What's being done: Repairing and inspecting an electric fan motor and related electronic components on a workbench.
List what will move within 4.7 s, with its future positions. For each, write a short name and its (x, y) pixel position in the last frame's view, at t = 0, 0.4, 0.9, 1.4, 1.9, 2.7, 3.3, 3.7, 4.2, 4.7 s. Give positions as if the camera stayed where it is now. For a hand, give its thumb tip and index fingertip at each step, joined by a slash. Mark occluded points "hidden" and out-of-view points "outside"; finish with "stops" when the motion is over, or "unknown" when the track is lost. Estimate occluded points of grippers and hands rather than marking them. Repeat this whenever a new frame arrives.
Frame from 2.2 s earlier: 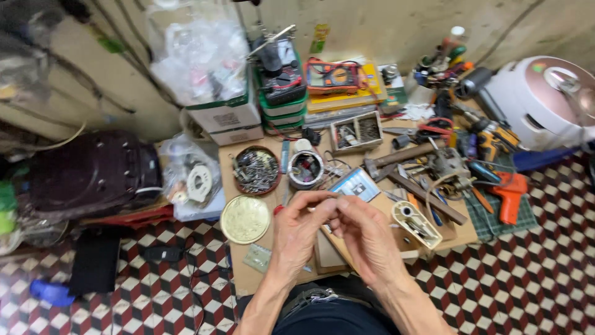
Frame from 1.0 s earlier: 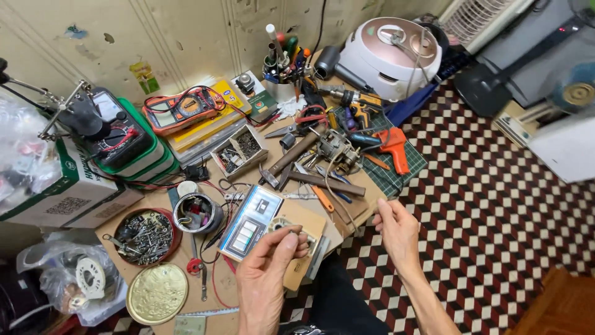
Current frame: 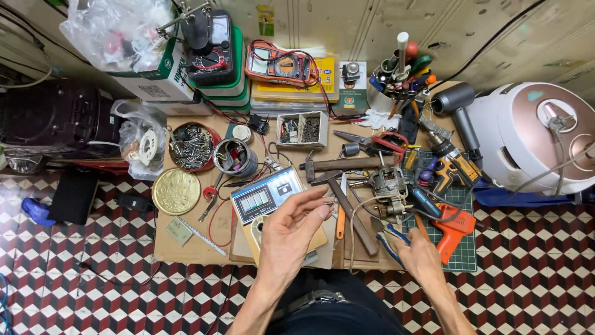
blue-handled combination pliers: (390, 238) (415, 248) (354, 224) (335, 230) (331, 233) (333, 235) (333, 231) (336, 229) (336, 224) (325, 221)
small metal spring: (330, 203) (323, 185) (305, 184) (299, 183) (308, 190) (313, 187) (317, 187) (321, 186) (323, 182) (310, 176)
left hand: (324, 212)/(325, 190) (311, 192)/(318, 179) (290, 185)/(300, 176) (288, 188)/(296, 172) (296, 196)/(306, 179) (302, 192)/(314, 178) (306, 189)/(320, 187) (309, 190)/(321, 185) (311, 186)/(323, 182) (299, 181)/(316, 175)
right hand: (396, 239)/(406, 242) (414, 258)/(403, 228) (356, 234)/(348, 229) (339, 243)/(322, 226) (335, 243)/(320, 239) (339, 241)/(339, 259) (338, 237)/(325, 246) (342, 232)/(331, 246) (342, 228)/(331, 239) (327, 228)/(316, 235)

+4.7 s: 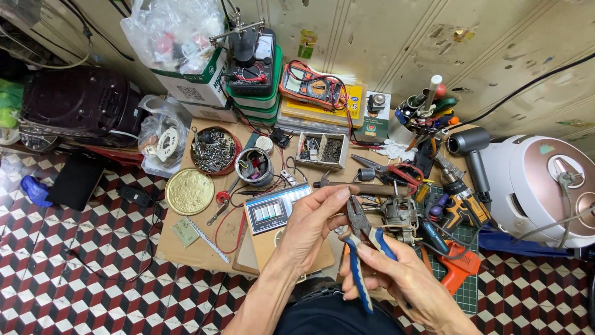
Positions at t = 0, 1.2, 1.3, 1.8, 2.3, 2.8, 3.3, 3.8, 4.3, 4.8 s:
blue-handled combination pliers: (363, 236) (356, 237) (355, 239) (359, 252) (361, 253) (362, 247) (360, 246) (359, 245) (355, 251) (354, 253)
small metal spring: (351, 191) (343, 192) (342, 194) (345, 205) (347, 206) (348, 200) (347, 198) (346, 196) (342, 204) (343, 202)
left hand: (341, 194)/(355, 190) (335, 191)/(349, 191) (335, 195)/(348, 196) (336, 205)/(350, 204) (340, 202)/(354, 201) (339, 195)/(354, 197) (337, 194)/(356, 195) (336, 193)/(356, 193) (333, 199)/(352, 202) (335, 199)/(352, 202)
right hand: (363, 243)/(347, 249) (347, 248)/(349, 267) (346, 252)/(347, 271) (353, 265)/(348, 280) (356, 263)/(348, 281) (363, 260)/(342, 252) (361, 263)/(341, 246) (355, 262)/(344, 271) (349, 258)/(343, 275) (350, 263)/(346, 279)

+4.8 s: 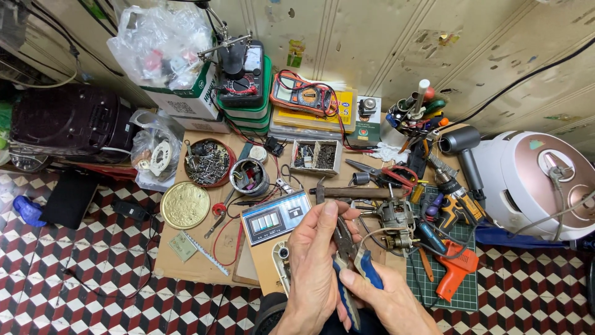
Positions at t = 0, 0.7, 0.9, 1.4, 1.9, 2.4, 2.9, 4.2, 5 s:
blue-handled combination pliers: (351, 261) (368, 247) (371, 245) (376, 263) (351, 251) (335, 239) stops
small metal spring: (337, 210) (358, 199) (357, 196) (344, 192) (359, 247) (353, 273) (289, 249) (272, 246) (296, 256)
cream plastic gearbox housing: (284, 264) (284, 264) (284, 264) (284, 264) (284, 264) (284, 264) (284, 264) (286, 275) (290, 280)
left hand: (329, 208)/(346, 211) (347, 202)/(364, 194) (348, 202)/(362, 192) (337, 200)/(346, 197) (358, 255)/(357, 244) (348, 286)/(345, 277) (253, 289)/(243, 268) (254, 257)/(270, 250) (278, 251)/(287, 248)
right hand: (347, 271)/(345, 287) (371, 259)/(352, 264) (377, 261)/(353, 267) (383, 277)/(354, 268) (351, 264)/(362, 263) (364, 277)/(358, 268) (298, 256)/(295, 251) (279, 247)/(281, 251) (300, 261)/(293, 254)

